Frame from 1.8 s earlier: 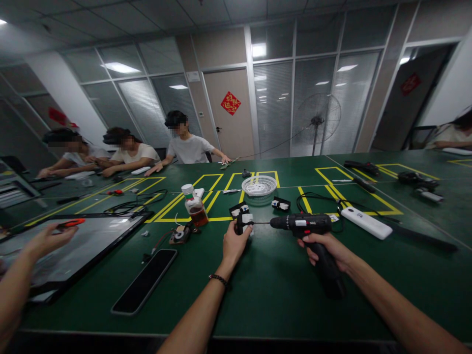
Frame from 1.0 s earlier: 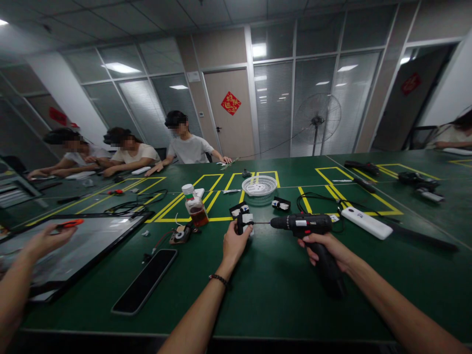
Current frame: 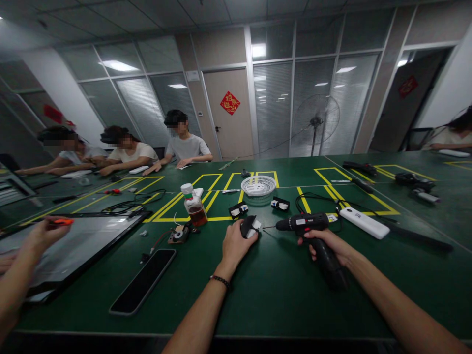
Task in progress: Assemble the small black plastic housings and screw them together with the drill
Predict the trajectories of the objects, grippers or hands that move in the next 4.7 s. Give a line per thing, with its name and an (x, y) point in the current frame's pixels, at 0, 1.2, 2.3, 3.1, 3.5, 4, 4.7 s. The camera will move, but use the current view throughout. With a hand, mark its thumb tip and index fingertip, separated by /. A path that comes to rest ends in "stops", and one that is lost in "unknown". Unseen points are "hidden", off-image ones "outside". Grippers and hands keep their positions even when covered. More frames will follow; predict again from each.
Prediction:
black cordless drill: (313, 233) (314, 219) (317, 222) stops
small black plastic housing with white insert: (250, 227) (244, 222) (254, 227) (260, 227) stops
left hand: (255, 233)/(245, 221) (244, 220)/(245, 220) (252, 224)/(260, 228) (262, 229)/(266, 228) stops
right hand: (308, 235)/(303, 235) (314, 216)/(319, 213) (291, 232)/(285, 228) (269, 224)/(262, 219) (270, 226)/(264, 222) (270, 226)/(265, 222) (268, 228)/(262, 225)

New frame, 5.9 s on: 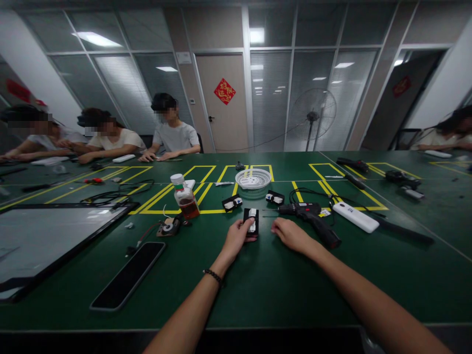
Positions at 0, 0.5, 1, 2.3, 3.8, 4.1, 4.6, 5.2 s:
small black plastic housing with white insert: (251, 223) (251, 223) (250, 223) (255, 221) (254, 207) (250, 201) stops
left hand: (253, 219)/(253, 222) (252, 219)/(252, 223) (251, 219)/(252, 223) (255, 221)/(257, 220) (254, 207)/(254, 205) (249, 200)/(249, 199) (236, 198)/(231, 201) (226, 202)/(231, 209)
right hand: (274, 229)/(272, 231) (259, 218)/(257, 217) (258, 218)/(256, 217) (262, 219)/(263, 213) (260, 204)/(256, 202) (254, 196)/(251, 194) (251, 202)/(251, 194) (251, 198)/(248, 186)

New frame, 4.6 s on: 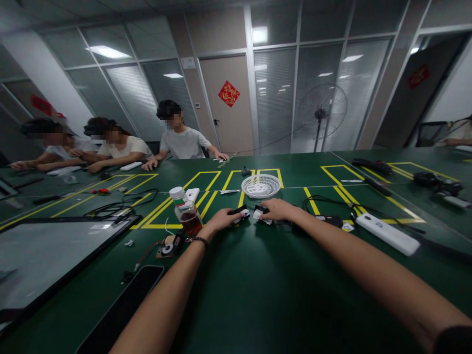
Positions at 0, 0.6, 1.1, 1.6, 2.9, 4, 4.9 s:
black cordless drill: (330, 222) (330, 222) (330, 222) (330, 222) (330, 222) (324, 225) (341, 226)
small black plastic housing with white insert: (240, 214) (234, 228) (272, 238) (275, 245) (273, 240) (264, 237) (247, 231)
left hand: (243, 214)/(237, 215) (231, 222)/(237, 228) (270, 236)/(277, 238) (275, 245)/(279, 245) (281, 255)/(274, 238) (267, 245)/(268, 236) (251, 235)/(251, 229)
right hand: (261, 218)/(259, 207) (260, 214)/(257, 199) (277, 242)/(273, 230) (285, 244)/(276, 236) (287, 247)/(284, 249) (318, 230)/(318, 228) (354, 246)/(336, 240)

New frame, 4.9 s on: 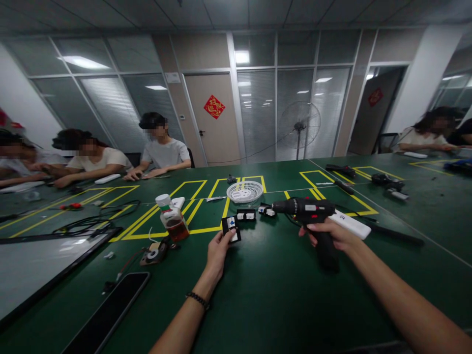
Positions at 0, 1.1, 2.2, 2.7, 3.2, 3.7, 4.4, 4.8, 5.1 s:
black cordless drill: (311, 219) (300, 237) stops
right hand: (309, 227)/(300, 225) (296, 241)/(289, 246) (296, 247)/(289, 248) stops

